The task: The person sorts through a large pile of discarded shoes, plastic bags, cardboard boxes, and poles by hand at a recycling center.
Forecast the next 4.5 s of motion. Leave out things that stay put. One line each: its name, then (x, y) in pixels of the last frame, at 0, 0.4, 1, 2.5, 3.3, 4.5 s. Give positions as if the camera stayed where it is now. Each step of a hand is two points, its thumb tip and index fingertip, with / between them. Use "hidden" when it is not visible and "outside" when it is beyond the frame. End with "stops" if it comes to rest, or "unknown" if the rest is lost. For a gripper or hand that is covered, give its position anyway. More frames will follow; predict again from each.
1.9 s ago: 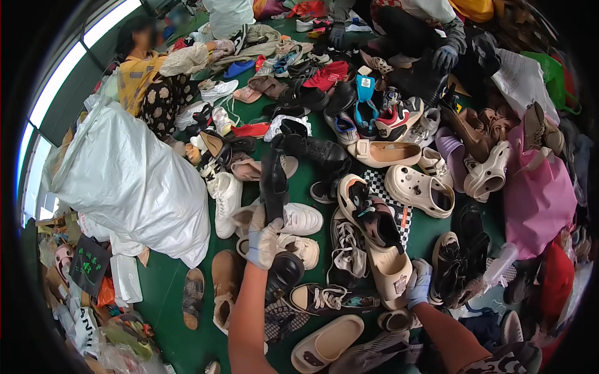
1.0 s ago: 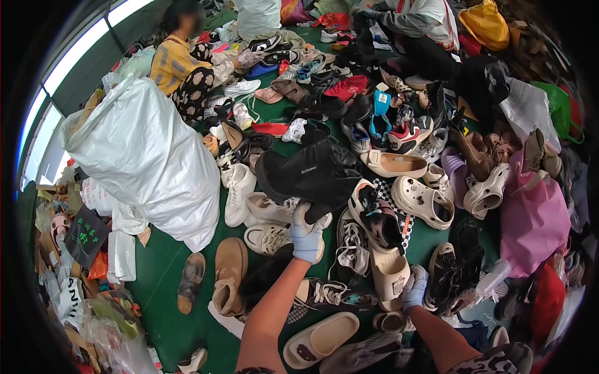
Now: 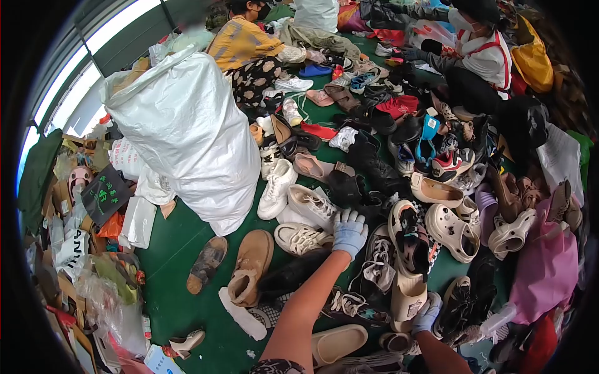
worn brown sandal with gray straps: (207, 265) (207, 265) (207, 265) (207, 265) (212, 257) (266, 234)
left hand: (365, 227)/(362, 216) (329, 225)/(320, 210) (313, 236)/(306, 228) (244, 254)/(239, 256) (194, 249)/(194, 247) (231, 239)/(246, 238)

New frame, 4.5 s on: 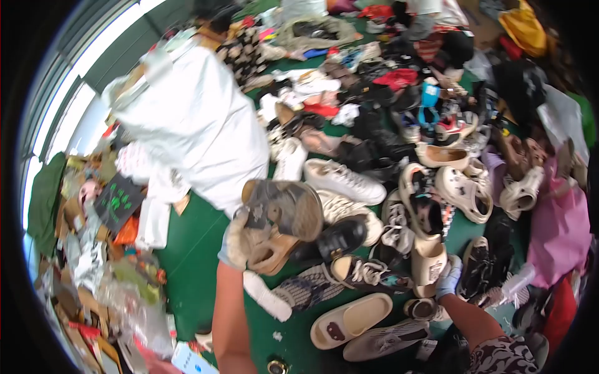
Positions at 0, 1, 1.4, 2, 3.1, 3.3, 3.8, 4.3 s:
left hand: (249, 213)/(263, 211) (375, 206)/(375, 195) (352, 277)/(354, 261) (357, 320)/(363, 297) (339, 309)/(337, 298) (340, 310)/(339, 301) (359, 299)/(361, 292) (396, 349)/(409, 343)
right hand: (449, 263)/(448, 258) (448, 264)/(448, 258) (448, 264)/(448, 258) (449, 264)/(448, 258) (449, 262)/(448, 256) (448, 261)/(447, 256) (447, 249)/(446, 244) (509, 289)/(510, 282)

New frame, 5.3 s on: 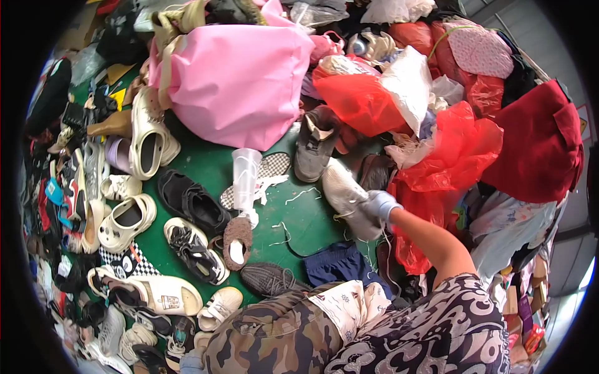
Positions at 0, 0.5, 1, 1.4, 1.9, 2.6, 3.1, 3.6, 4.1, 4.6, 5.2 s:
light gray knit sneaker: (350, 198) (252, 223) (183, 291) (187, 308) (269, 373) outside (238, 363) outside hidden hidden hidden
light gray knit sneaker: (242, 354) (242, 354) (242, 354) (242, 354) (242, 354) (245, 352) (269, 353) (239, 343) hidden hidden hidden
dark gray suede shoe: (374, 175) (374, 175) (374, 175) (374, 175) (374, 175) (374, 175) (374, 175) (374, 175) (374, 175) (374, 175) (371, 187)
left hand: (210, 361)/(206, 350) (184, 353)/(180, 349) outside outside outside/(247, 373) outside outside outside outside (177, 347)/(165, 335) (166, 289)/(156, 283)
right hand: (358, 207)/(362, 204) (273, 223)/(270, 218) (208, 283)/(201, 269) (213, 295)/(199, 291) (255, 350)/(247, 359) (232, 369)/(223, 361) (251, 344)/(234, 350) (227, 357)/(220, 347) unknown

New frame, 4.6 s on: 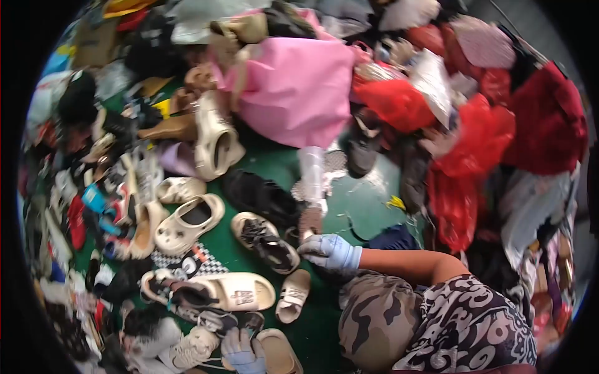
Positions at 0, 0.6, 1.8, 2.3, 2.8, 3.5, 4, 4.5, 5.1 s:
dark gray suede shoe: (414, 176) (419, 171) (363, 132) (338, 189) (56, 214) hidden hidden hidden hidden
dark gray suede shoe: (363, 143) (363, 143) (366, 140) (337, 206) (77, 201) hidden hidden hidden hidden
brown cross-strap sandal: hidden (387, 136) (387, 136) (387, 136) (388, 135) (388, 135) (356, 163) (334, 177) (200, 260)
left hand: (254, 340)/(243, 329) (239, 283)/(227, 278) (352, 251)/(337, 233) (343, 246)/(318, 234) (60, 249)/(73, 234) (314, 253)/(302, 246) (319, 183)/(313, 174) (342, 209)/(334, 205) (194, 278)/(204, 267)
right hand: (308, 259)/(302, 252) (410, 194)/(413, 203) (358, 156)/(356, 157) (360, 245)/(352, 231) (353, 253)/(347, 246) (383, 136)/(400, 133) (363, 183)/(368, 176) (358, 214)/(359, 197) (320, 226)/(306, 204)

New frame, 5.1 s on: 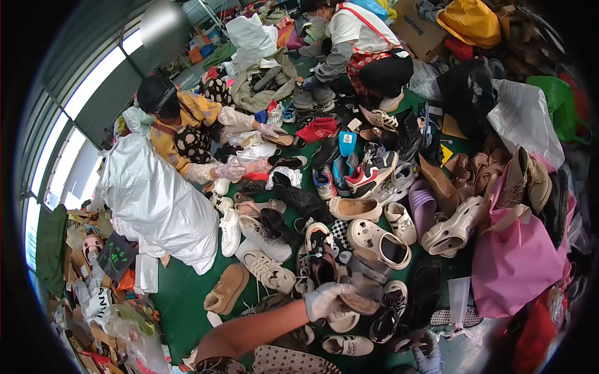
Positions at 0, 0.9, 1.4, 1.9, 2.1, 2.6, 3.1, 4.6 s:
red plastic bag: (533, 337) (538, 334) (550, 329) (522, 354) (518, 360) outside stops
plastic-wrapped pink bundle with poles: (556, 310) (556, 310) (556, 310) (556, 310) (556, 310) (556, 310) (545, 338) (516, 356)
left hand: (353, 284)/(362, 285) (458, 329)/(470, 321) (470, 333)/(480, 323) (450, 367)/(459, 360) (447, 363)/(455, 357) (466, 349)/(477, 341) (424, 359)/(433, 352) (432, 362)/(437, 360)
right hand: (416, 348)/(432, 331) (545, 340)/(542, 337) unknown

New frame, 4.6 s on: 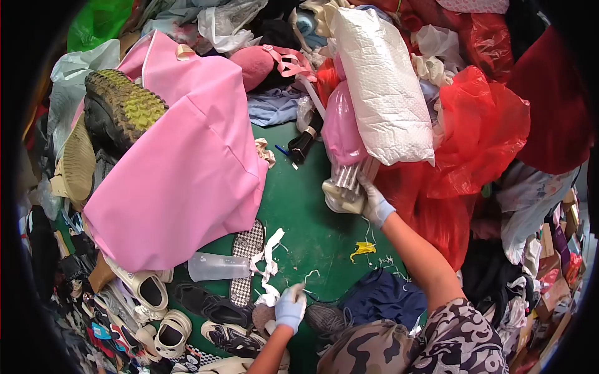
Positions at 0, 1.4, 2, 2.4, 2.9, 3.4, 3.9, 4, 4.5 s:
plastic-wrapped pink bundle with poles: (348, 140) (332, 119) (379, 179) (360, 158) (388, 253) (343, 274) (329, 269) (327, 266) (338, 261)
white padded package: (382, 86) (382, 86) (384, 95) (388, 85) (410, 110) (328, 171) (337, 165) stops
left hand: (303, 294)/(302, 285) (287, 360)/(283, 354) (307, 361)/(305, 353) (304, 362)/(301, 354) (305, 337)/(299, 322) (351, 308)/(344, 299) (316, 298)/(319, 284) (306, 306)/(306, 294) (309, 326)/(304, 316)
right hand: (358, 177)/(353, 176) (337, 128)/(326, 131) (386, 220)/(394, 211) (362, 191)/(357, 190) (395, 321)/(404, 293) (380, 342)/(387, 330) (375, 340)/(384, 330) (375, 341)/(385, 330) (396, 297)/(399, 282)

